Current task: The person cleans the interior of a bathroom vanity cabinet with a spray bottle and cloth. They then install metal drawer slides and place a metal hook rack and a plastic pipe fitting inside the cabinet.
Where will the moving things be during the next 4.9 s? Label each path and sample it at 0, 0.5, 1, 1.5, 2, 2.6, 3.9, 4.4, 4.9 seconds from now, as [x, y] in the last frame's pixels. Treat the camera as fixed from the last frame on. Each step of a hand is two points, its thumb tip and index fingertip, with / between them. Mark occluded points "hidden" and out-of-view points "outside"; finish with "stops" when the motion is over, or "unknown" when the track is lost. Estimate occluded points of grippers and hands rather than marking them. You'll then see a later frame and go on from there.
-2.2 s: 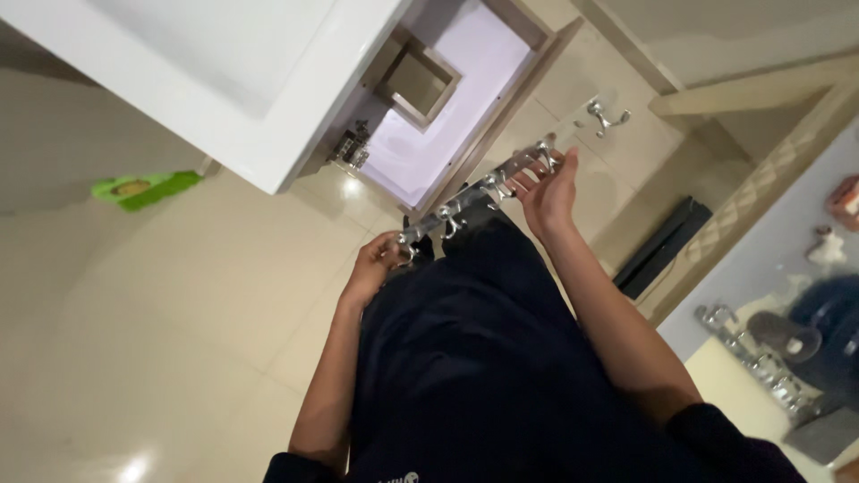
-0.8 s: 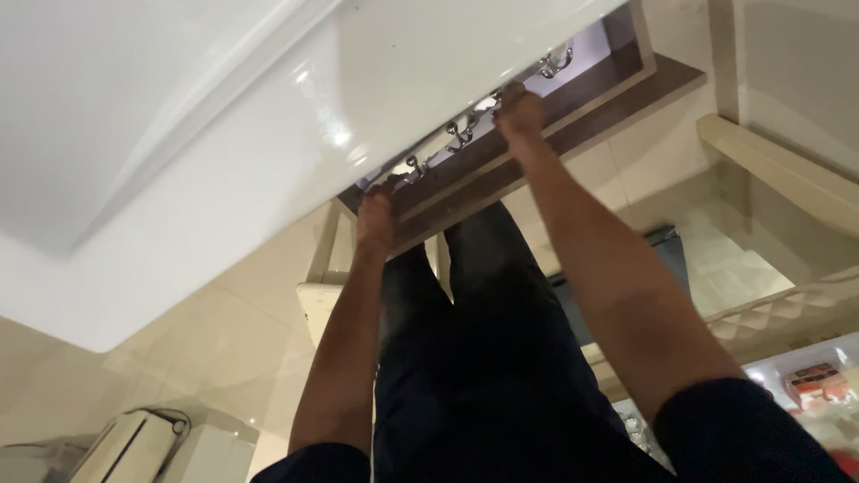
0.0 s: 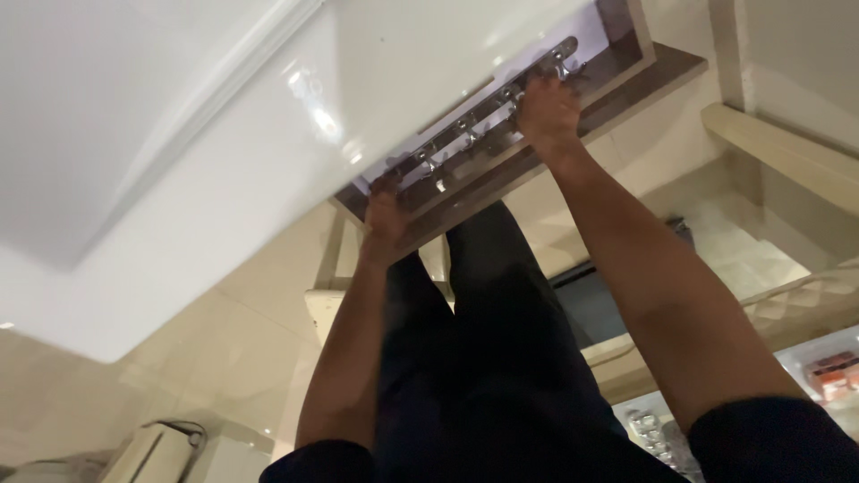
chrome hook rack: [467, 126] [494, 161] stops
chrome hook rack: [652, 437] [652, 437] [652, 437] [652, 437] [687, 436] [653, 435] [499, 149] [485, 148] [488, 142]
left hand: [405, 191]/[401, 175] [424, 262]/[439, 234] [545, 348]/[560, 333] outside outside outside [408, 227]/[409, 223] [399, 207]/[396, 204] [413, 209]/[396, 191]
right hand: [524, 97]/[535, 85] [577, 259]/[579, 250] [659, 454]/[660, 448] outside outside outside [567, 125]/[566, 114] [537, 118]/[541, 112] [506, 234]/[512, 221]

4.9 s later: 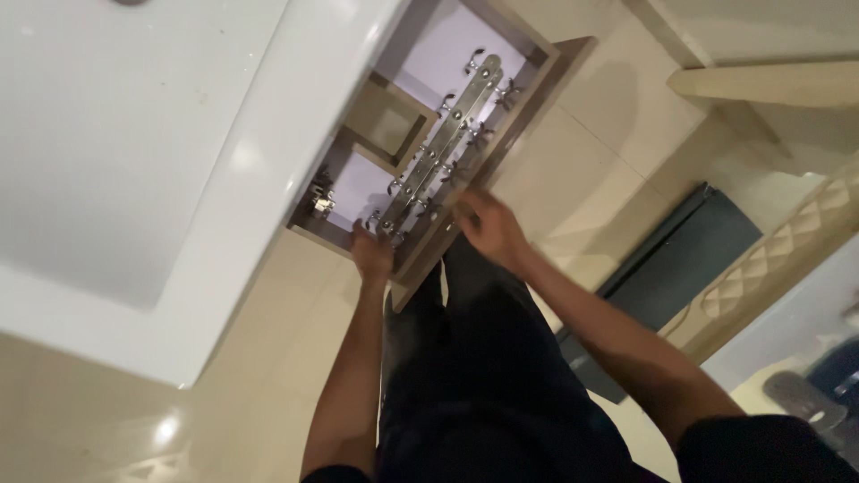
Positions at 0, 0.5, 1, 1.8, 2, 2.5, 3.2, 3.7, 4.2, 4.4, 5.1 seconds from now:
chrome hook rack: [434, 146] [583, 194] stops
white plastic pipe fitting: outside outside outside [779, 271] [687, 250] [487, 224] [477, 161] [535, 234] stops
pair of small orange boxes: outside outside outside outside outside outside outside outside outside outside [802, 209]
left hand: [384, 230]/[363, 218] [477, 264]/[471, 245] [677, 318]/[679, 295] [801, 302]/[788, 283] [700, 273]/[684, 257] [486, 278]/[456, 266] [483, 275]/[475, 257] [720, 244]/[727, 220] outside outside [793, 244]/[750, 211]
right hand: [461, 217]/[463, 203] [568, 309]/[553, 296] [840, 368]/[858, 363] [821, 312]/[827, 306] [712, 292]/[727, 273] [499, 232]/[499, 213] [482, 181]/[483, 156] [761, 261]/[774, 246] outside outside [808, 212]/[822, 180]

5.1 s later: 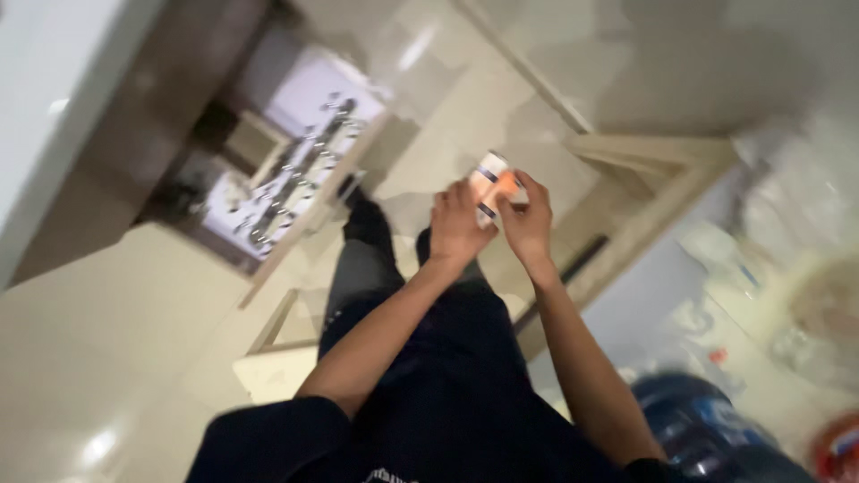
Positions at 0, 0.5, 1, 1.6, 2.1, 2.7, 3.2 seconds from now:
pair of small orange boxes: [493, 185] [289, 32] [228, 119] [184, 91] stops
brown wooden vanity drawer: [275, 158] [275, 158] [275, 158] [275, 158] [275, 158] [275, 158] [343, 66]
left hand: [490, 224]/[464, 180] [344, 77]/[295, 68] [293, 157]/[265, 169] [308, 188]/[257, 187] [334, 189]/[326, 198] [299, 184]/[326, 179] [292, 156]/[321, 148]
right hand: [502, 196]/[517, 171] [403, 137]/[409, 109] [384, 129]/[383, 103] [461, 140]/[470, 117] [506, 124]/[511, 112] [477, 75]/[469, 88] [480, 47]/[472, 58]

